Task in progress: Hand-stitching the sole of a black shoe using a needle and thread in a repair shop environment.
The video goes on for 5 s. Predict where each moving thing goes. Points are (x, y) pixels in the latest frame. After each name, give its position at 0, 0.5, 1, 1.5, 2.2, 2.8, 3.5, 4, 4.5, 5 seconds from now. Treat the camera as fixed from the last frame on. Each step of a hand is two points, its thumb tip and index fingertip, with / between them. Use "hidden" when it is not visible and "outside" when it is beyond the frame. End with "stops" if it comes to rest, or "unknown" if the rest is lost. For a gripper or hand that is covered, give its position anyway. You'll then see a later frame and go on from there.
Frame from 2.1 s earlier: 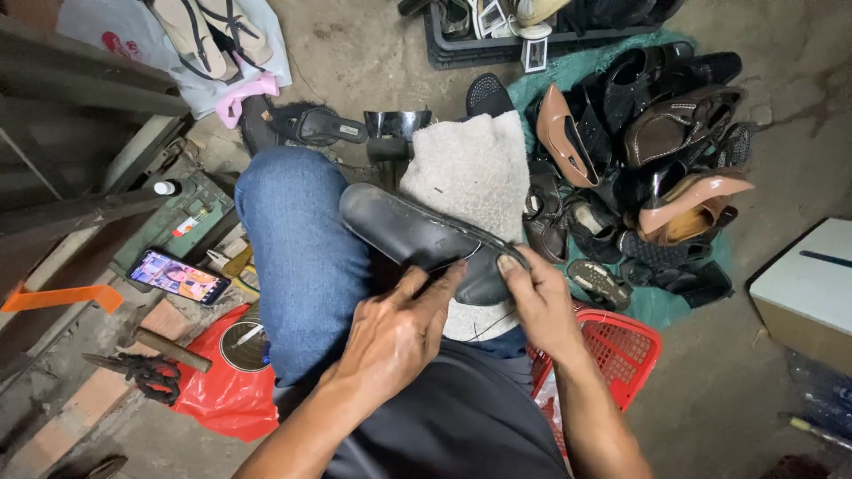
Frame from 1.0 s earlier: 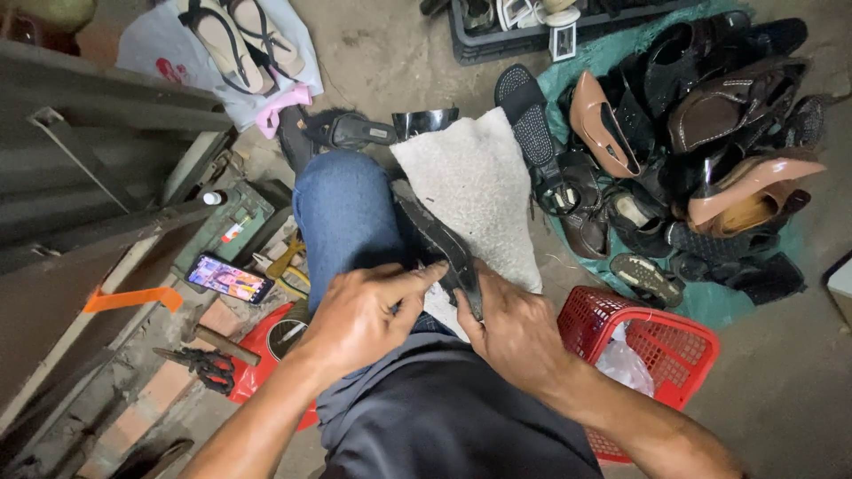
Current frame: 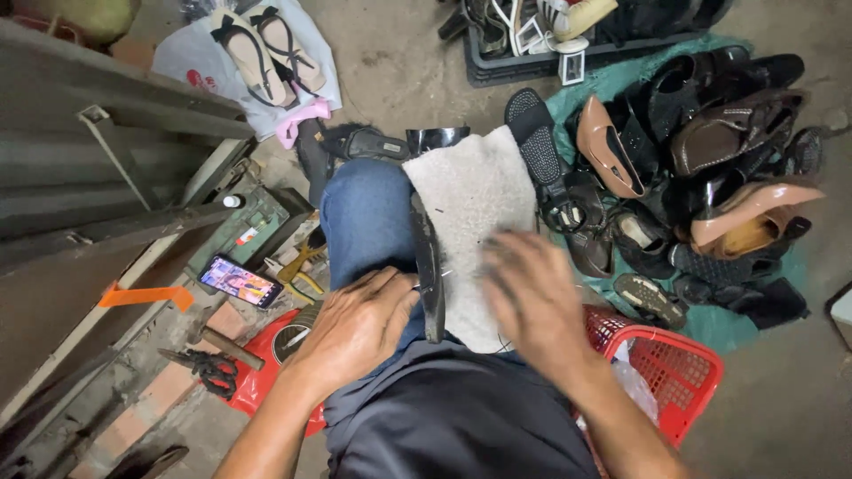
black shoe sole: (427, 266) (423, 263) (420, 267) (405, 276) (405, 276) (438, 265) (464, 258) (463, 257) (457, 260) (461, 252)
wooden-handled stitching awl: (406, 285) (408, 284) (409, 287) (327, 316) (374, 319) (421, 299) (353, 336) (441, 307) (460, 324) (464, 319)
white thread: (446, 273) (449, 276) (452, 274) (426, 287) (437, 282) (466, 267) (451, 287) (384, 278) (392, 284) (380, 284)
left hand: (409, 289)/(410, 304) (408, 295)/(412, 292) (415, 311)/(418, 288) (362, 317)/(326, 332) (398, 310)/(396, 294) (432, 291)/(423, 299) (383, 340)/(376, 348) (452, 298)/(448, 257) (466, 318)/(482, 280) (481, 300)/(496, 291)
right hand: (481, 277)/(476, 261) (459, 312)/(450, 286) (463, 291)/(453, 268) (453, 298)/(446, 274) (427, 374)/(433, 308) (471, 331)/(493, 296) (512, 318)/(524, 278) (515, 315)/(543, 318) (614, 244)/(613, 270) (507, 326)/(520, 269)

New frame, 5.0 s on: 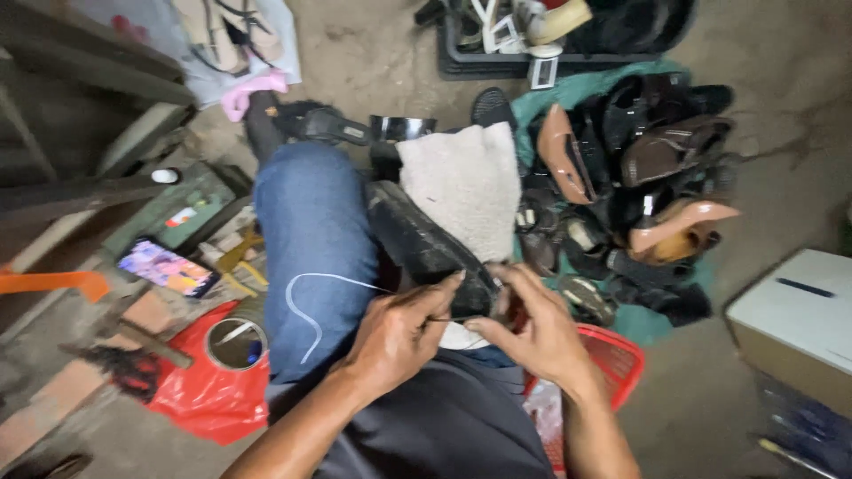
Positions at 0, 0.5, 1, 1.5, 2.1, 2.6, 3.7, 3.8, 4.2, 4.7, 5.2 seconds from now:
black shoe sole: (433, 250) (432, 248) (430, 249) (436, 249) (437, 251) (443, 244) (459, 317) (463, 324) (440, 371) (377, 316) (387, 227)
wooden-handled stitching awl: (433, 319) (436, 293) (446, 293) (451, 289) (398, 282) (417, 272) (445, 348) (439, 346) (415, 391) (356, 351) (363, 249)
white thread: (333, 278) (335, 278) (335, 278) (335, 278) (335, 278) (335, 278) (335, 278) (335, 278) (335, 278) (335, 278) (361, 270)
left hand: (451, 300)/(466, 291) (448, 285)/(460, 257) (434, 326)/(460, 287) (438, 322)/(464, 282) (386, 297)/(404, 298) (406, 285)/(436, 262) (440, 361)/(470, 344) (438, 357)/(465, 337) (407, 405)/(424, 382) (354, 369)/(372, 336) (369, 251)/(380, 246)
right hand: (472, 325)/(487, 268) (481, 302)/(504, 316) (500, 283)/(491, 298) (494, 284)/(496, 301) (443, 294)/(456, 276) (440, 292)/(461, 263) (468, 358)/(499, 332) (470, 367)/(500, 339) (432, 404)/(467, 379) (392, 382)/(415, 334) (388, 286)/(402, 239)

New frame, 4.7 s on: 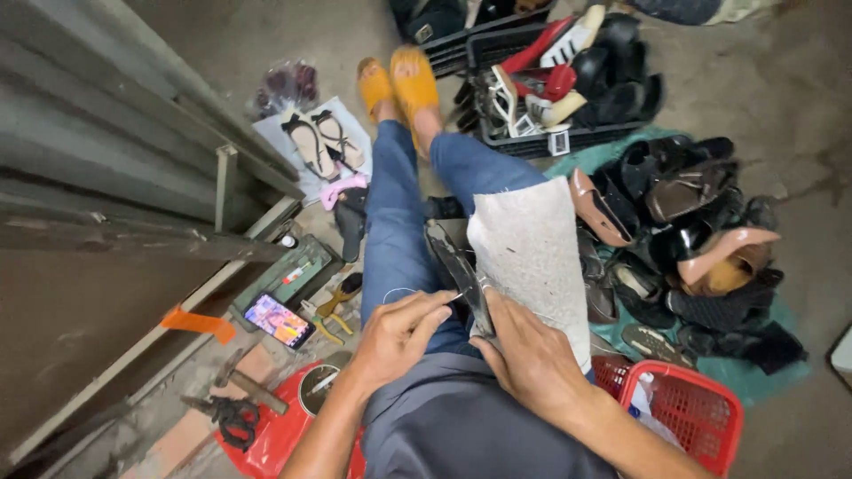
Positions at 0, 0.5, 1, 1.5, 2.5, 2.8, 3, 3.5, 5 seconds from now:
black shoe sole: (459, 273) (458, 233) (473, 224) (471, 228) (472, 222) (466, 228) (462, 232) (462, 232) (491, 236)
wooden-handled stitching awl: (446, 302) (442, 250) (448, 240) (450, 248) (456, 241) (446, 249) (388, 283) (398, 289) (429, 294)
white thread: (397, 291) (452, 250) (495, 217) (486, 214) (482, 220) (478, 218) (435, 249) (445, 236) (493, 240)
left hand: (446, 313)/(456, 293) (446, 250)/(454, 250) (449, 242)/(452, 244) (455, 249)/(454, 250) (460, 240)/(461, 249) (458, 251)/(453, 251) (411, 286)/(380, 297) (417, 282)/(411, 301) (453, 301)/(444, 305)
right hand: (473, 344)/(489, 292) (461, 287)/(469, 247) (545, 220)/(557, 214) (511, 260)/(505, 260) (493, 239)/(481, 235) (489, 250)/(476, 231) (487, 233)/(481, 226) (524, 259)/(509, 277) (515, 262)/(533, 268)

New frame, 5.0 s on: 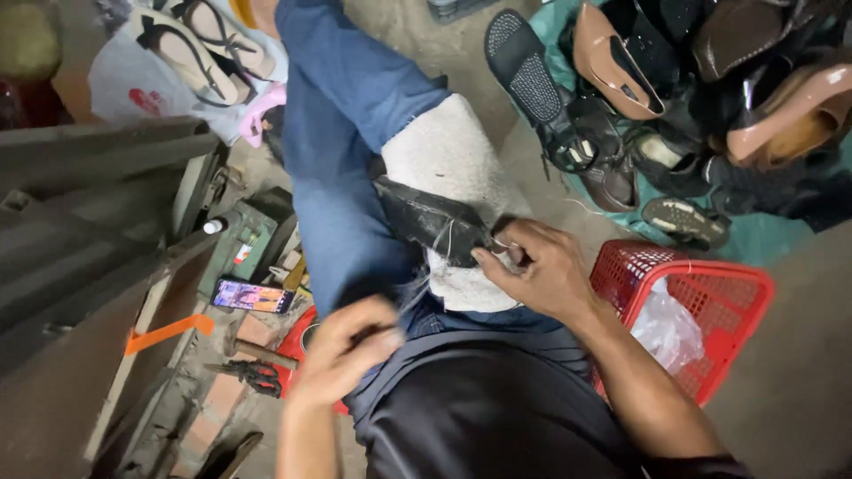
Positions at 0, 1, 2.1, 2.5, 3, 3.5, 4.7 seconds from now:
black shoe sole: (439, 224) (431, 225) (441, 215) (439, 220) (425, 220) stops
wooden-handled stitching awl: (369, 331) (442, 289) (452, 242) (460, 232) (452, 233) (443, 231) (421, 211)
white thread: (433, 259) (377, 272) (356, 256) stops
left hand: (399, 335)/(392, 336) (457, 274)/(470, 260) (456, 251)/(470, 225) (441, 276)/(450, 235) (440, 267)/(460, 240) (431, 269)/(455, 242) (405, 257)/(426, 232)
right hand: (478, 253)/(504, 255) (502, 265)/(508, 248) (501, 248)/(512, 250) (496, 238)/(486, 232) (487, 230)/(489, 253) (483, 228)/(487, 245) (436, 267)/(447, 244)

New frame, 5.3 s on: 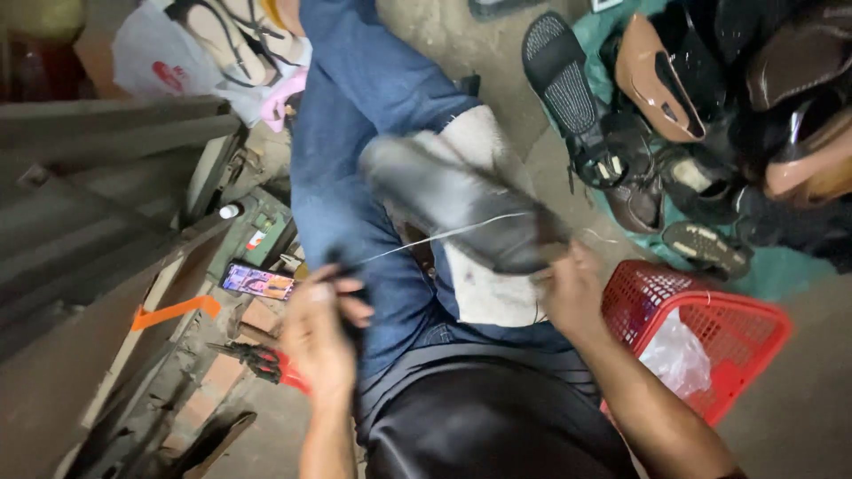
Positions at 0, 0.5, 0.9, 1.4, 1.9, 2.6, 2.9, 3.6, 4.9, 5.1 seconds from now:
black shoe sole: (459, 204) (524, 180) (517, 192) (485, 230) (434, 249) (448, 254) (443, 254) (418, 274) (464, 246) (467, 245)
wooden-handled stitching awl: (566, 237) (566, 237) (566, 237) (566, 237) (417, 275) (420, 273) (419, 277) (326, 313) (447, 254) (447, 270)
white thread: (439, 236) (470, 265) (470, 265) (470, 265) (470, 265) (476, 253) (471, 251) (404, 285) (461, 251) (467, 254)
white towel: (486, 246) (477, 227) (421, 273) (482, 203) stops
left hand: (320, 288)/(334, 270) (452, 252)/(449, 243) (346, 295)/(308, 269) (431, 287)/(437, 262) (425, 291)/(432, 277) (428, 281)/(429, 278) (431, 287)/(434, 277) (348, 317)/(331, 335) (454, 256)/(451, 258) (471, 274)/(475, 273)
right hand: (555, 276)/(538, 253) (600, 249)/(566, 237) (595, 261)/(559, 255) (543, 268)/(543, 278) (448, 294)/(462, 271) (476, 273)/(484, 266) (502, 274)/(481, 278) (460, 278)/(447, 272) (486, 284)/(502, 272) (488, 282)/(508, 277)

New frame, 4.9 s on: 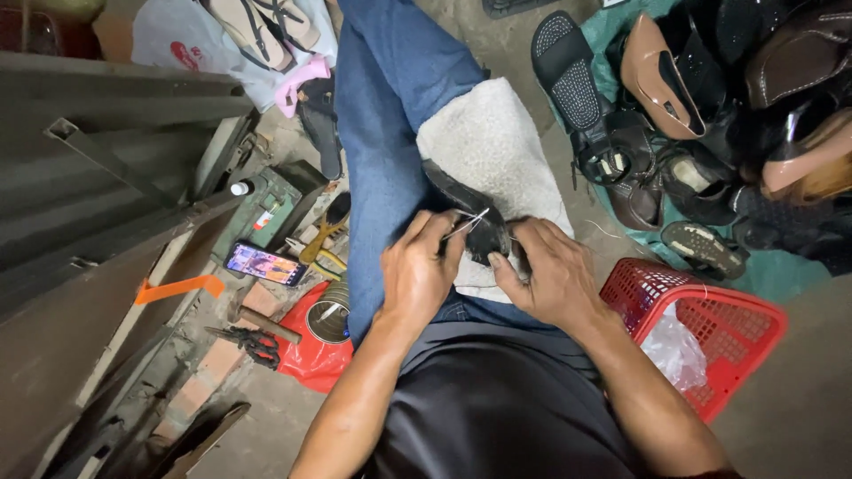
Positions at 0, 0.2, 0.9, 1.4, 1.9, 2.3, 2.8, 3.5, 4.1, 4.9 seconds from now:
black shoe sole: (473, 217) (476, 216) (470, 216) (461, 213) (460, 211) (466, 206) (476, 201) (472, 203) (450, 223) (451, 222)
wooden-handled stitching awl: (453, 233) (453, 249) (406, 261) (473, 281) (478, 278) (487, 265) (489, 221) (490, 218) (430, 248) (445, 238)
white thread: (471, 218) (476, 224) (443, 229) (398, 256) (393, 253) (392, 250) (419, 228) (419, 228) (419, 228) hidden
left hand: (463, 227)/(460, 228) (478, 247)/(483, 245) (432, 252)/(423, 214) (472, 269)/(480, 245) (477, 263)/(486, 237) (491, 254)/(497, 226) (476, 252)/(489, 226) (473, 246)/(496, 219) (408, 266)/(438, 253) (427, 249)/(454, 237)
right hand: (494, 254)/(509, 245) (496, 251)/(514, 249) (489, 258)/(509, 247) (547, 240)/(548, 244) (517, 274)/(515, 211) (510, 261)/(518, 245) (531, 216)/(535, 240) (523, 224)/(534, 244) (464, 256)/(486, 266) (458, 259)/(480, 235)

